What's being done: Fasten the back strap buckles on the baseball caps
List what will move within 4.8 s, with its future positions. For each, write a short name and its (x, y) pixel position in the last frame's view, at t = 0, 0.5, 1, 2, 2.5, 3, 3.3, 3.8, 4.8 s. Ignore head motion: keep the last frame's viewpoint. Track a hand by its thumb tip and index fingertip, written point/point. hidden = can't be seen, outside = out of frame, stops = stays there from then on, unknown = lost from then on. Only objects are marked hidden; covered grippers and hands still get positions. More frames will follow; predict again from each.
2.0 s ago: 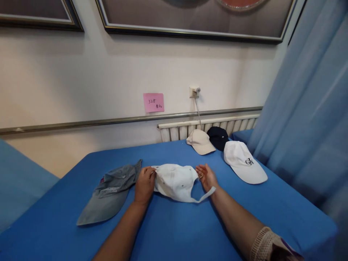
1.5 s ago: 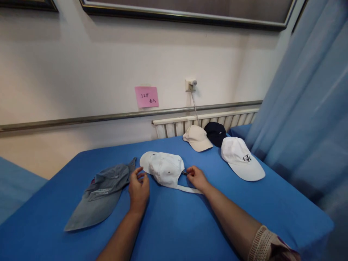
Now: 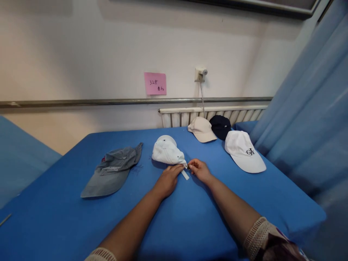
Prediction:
left hand: (175, 179)/(185, 170) (170, 186)/(174, 187) (162, 185)/(172, 183) (173, 173)/(173, 175) (176, 174)/(175, 178) stops
right hand: (189, 166)/(189, 166) (188, 167)/(189, 168) (179, 178)/(180, 176) (184, 166)/(186, 167) (185, 174)/(186, 167) (187, 171)/(187, 168) (182, 173)/(180, 170) (183, 174)/(180, 171) (183, 177)/(180, 176)

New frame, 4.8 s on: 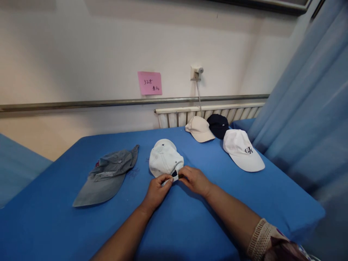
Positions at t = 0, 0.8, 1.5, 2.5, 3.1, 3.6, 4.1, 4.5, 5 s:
right hand: (182, 180)/(178, 179) (181, 182)/(177, 180) (179, 181)/(177, 179) (180, 181)/(177, 179) (178, 182)/(176, 180) (186, 165)/(187, 169) (183, 162)/(182, 167) (185, 166)/(187, 167) (180, 179)/(182, 180)

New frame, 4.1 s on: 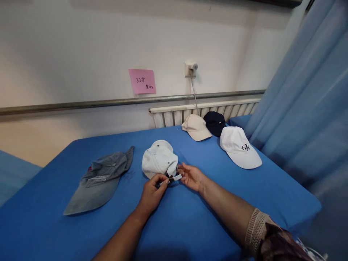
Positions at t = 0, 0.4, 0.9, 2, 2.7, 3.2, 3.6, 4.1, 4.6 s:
light blue baseball cap: (160, 160) (163, 160) (164, 162) (164, 161) (164, 161) (164, 161) (164, 161) (165, 167) (164, 168)
left hand: (169, 180)/(168, 182) (168, 180)/(168, 182) (168, 183)/(169, 184) (172, 186)/(172, 182) (171, 185)/(171, 179) (172, 185)/(172, 180) (170, 186)/(172, 181) (160, 182)/(155, 178) (158, 184)/(158, 185)
right hand: (179, 162)/(179, 168) (182, 167)/(184, 168) (176, 181)/(179, 182) (181, 175)/(185, 179) (181, 175)/(183, 181) (184, 174)/(187, 180) (185, 171)/(186, 174) (179, 181)/(180, 172) (174, 196)/(176, 192)

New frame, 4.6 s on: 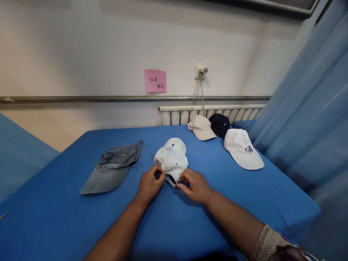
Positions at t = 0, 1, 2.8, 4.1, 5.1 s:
left hand: (165, 173)/(164, 174) (169, 173)/(169, 173) (171, 172)/(170, 170) (173, 170)/(172, 171) (173, 170)/(174, 170)
right hand: (179, 185)/(181, 182) (170, 175)/(172, 176) (176, 170)/(176, 173) (180, 168)/(179, 174) unknown

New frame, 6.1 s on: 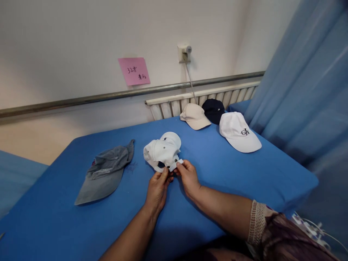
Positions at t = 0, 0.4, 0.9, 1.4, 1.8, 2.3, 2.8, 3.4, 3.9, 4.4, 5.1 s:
light blue baseball cap: (162, 152) (162, 152) (161, 153) (160, 153) (161, 152) (159, 152) (160, 152) (161, 154) (158, 156) stops
left hand: (168, 167)/(171, 168) (168, 168)/(169, 167) (168, 168)/(168, 168) (168, 167)/(168, 169) (168, 168)/(167, 168) (161, 170)/(161, 168) (166, 171)/(172, 179) (163, 172)/(164, 162) (158, 169)/(157, 166) (165, 178)/(162, 164) (164, 182)/(163, 170)
right hand: (177, 163)/(177, 167) (177, 163)/(177, 166) (177, 163)/(176, 167) (176, 164)/(175, 167) (178, 161)/(177, 165) (175, 163)/(174, 166) (174, 163)/(175, 163) (172, 166)/(173, 166) (163, 175)/(160, 165) (166, 172)/(165, 172) (170, 177)/(167, 177)

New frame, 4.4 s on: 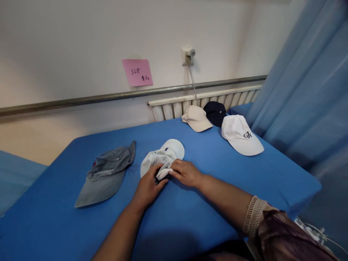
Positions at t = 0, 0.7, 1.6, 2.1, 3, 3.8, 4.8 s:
left hand: (168, 180)/(165, 166) (168, 184)/(167, 172) (162, 180)/(157, 190) (161, 178)/(156, 187) (160, 174)/(159, 177) (162, 182)/(162, 181) (162, 180)/(162, 181)
right hand: (170, 174)/(168, 174) (174, 179)/(170, 179) (176, 182)/(170, 184) (173, 183)/(168, 184) stops

